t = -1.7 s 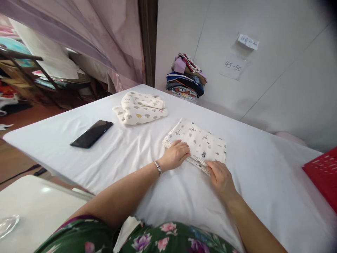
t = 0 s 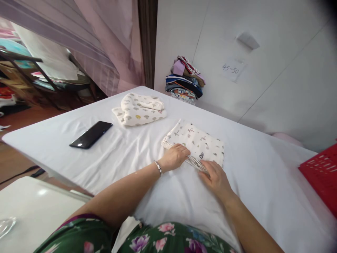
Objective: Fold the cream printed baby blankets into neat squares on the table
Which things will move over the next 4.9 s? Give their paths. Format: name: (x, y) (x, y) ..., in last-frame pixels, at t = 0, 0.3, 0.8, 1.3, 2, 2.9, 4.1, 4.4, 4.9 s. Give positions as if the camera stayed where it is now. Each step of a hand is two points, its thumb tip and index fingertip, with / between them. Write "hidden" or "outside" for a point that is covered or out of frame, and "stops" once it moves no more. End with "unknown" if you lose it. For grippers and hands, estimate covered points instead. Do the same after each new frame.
right hand: (202, 172)/(201, 162) (204, 170)/(201, 163) (208, 167)/(204, 162) (209, 170)/(202, 167) (207, 169)/(202, 162) (205, 170)/(200, 163) (208, 169)/(204, 165) stops

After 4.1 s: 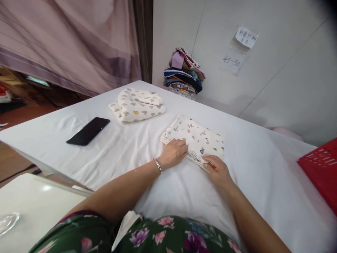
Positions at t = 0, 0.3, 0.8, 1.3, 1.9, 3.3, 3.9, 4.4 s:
left hand: (187, 152)/(185, 152) (187, 152)/(185, 151) (188, 153)/(186, 153) (189, 155)/(189, 153) (189, 153)/(187, 156) (188, 156)/(189, 157) (187, 155)/(191, 155) (176, 143)/(178, 144)
right hand: (207, 164)/(203, 160) (207, 164)/(203, 160) (208, 163)/(204, 160) (208, 162)/(204, 159) (208, 163)/(204, 159) (205, 163)/(200, 158) (196, 161)/(193, 157) (196, 163)/(195, 160)

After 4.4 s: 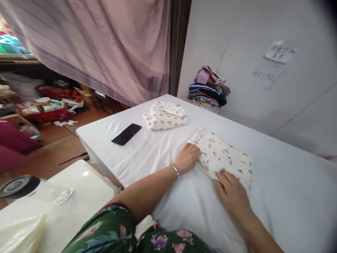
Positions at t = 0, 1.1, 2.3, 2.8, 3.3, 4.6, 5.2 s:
left hand: (197, 155)/(199, 156) (186, 150)/(184, 150) (186, 145)/(184, 146) (186, 144)/(185, 147) (194, 155)/(188, 157) (199, 149)/(194, 148) (201, 145)/(198, 140)
right hand: (217, 181)/(216, 177) (216, 183)/(216, 176) (239, 178)/(234, 173) (245, 173)/(247, 169) (254, 171)/(262, 166) unknown

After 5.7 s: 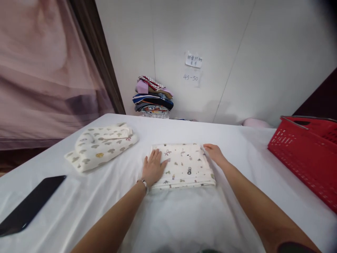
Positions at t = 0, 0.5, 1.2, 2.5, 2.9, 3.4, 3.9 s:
right hand: (204, 149)/(201, 147) (198, 145)/(198, 145) (205, 161)/(205, 155) (217, 182)/(212, 177) (216, 181)/(214, 179) (218, 183)/(217, 182) (214, 185)/(214, 179)

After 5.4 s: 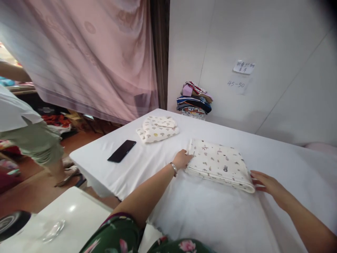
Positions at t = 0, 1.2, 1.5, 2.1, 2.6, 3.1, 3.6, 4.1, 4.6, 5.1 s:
cream animal-print baby blanket: (217, 163) (219, 163) (218, 163) (210, 166) (210, 168) (211, 166) (211, 165) (211, 163) (213, 163) (214, 164)
left hand: (193, 157)/(187, 153) (197, 156)/(191, 153) (196, 155)/(192, 154) (187, 149)/(182, 145) (197, 155)/(195, 146) (186, 158)/(182, 151) (184, 159)/(178, 154) (229, 197)/(230, 178) (238, 192)/(241, 187) (240, 193)/(240, 187)

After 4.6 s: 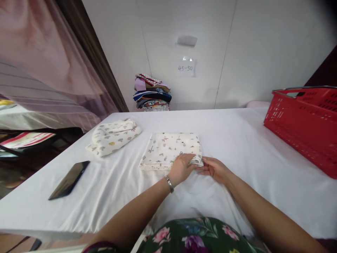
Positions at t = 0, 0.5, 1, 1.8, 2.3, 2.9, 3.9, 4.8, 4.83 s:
left hand: (196, 165)/(198, 159) (198, 164)/(198, 159) (196, 166)/(197, 159) (202, 163)/(201, 166) (203, 169)/(200, 168) (152, 159)/(151, 159) (158, 153)/(154, 145) (151, 143)/(148, 144) (152, 142)/(150, 145)
right hand: (203, 159)/(197, 159) (202, 164)/(197, 159) (201, 161)/(197, 159) (203, 157)/(199, 161) (202, 161)/(199, 159) (200, 163)/(203, 154) (187, 154)/(187, 142) (196, 141)/(203, 137) (196, 141)/(203, 138)

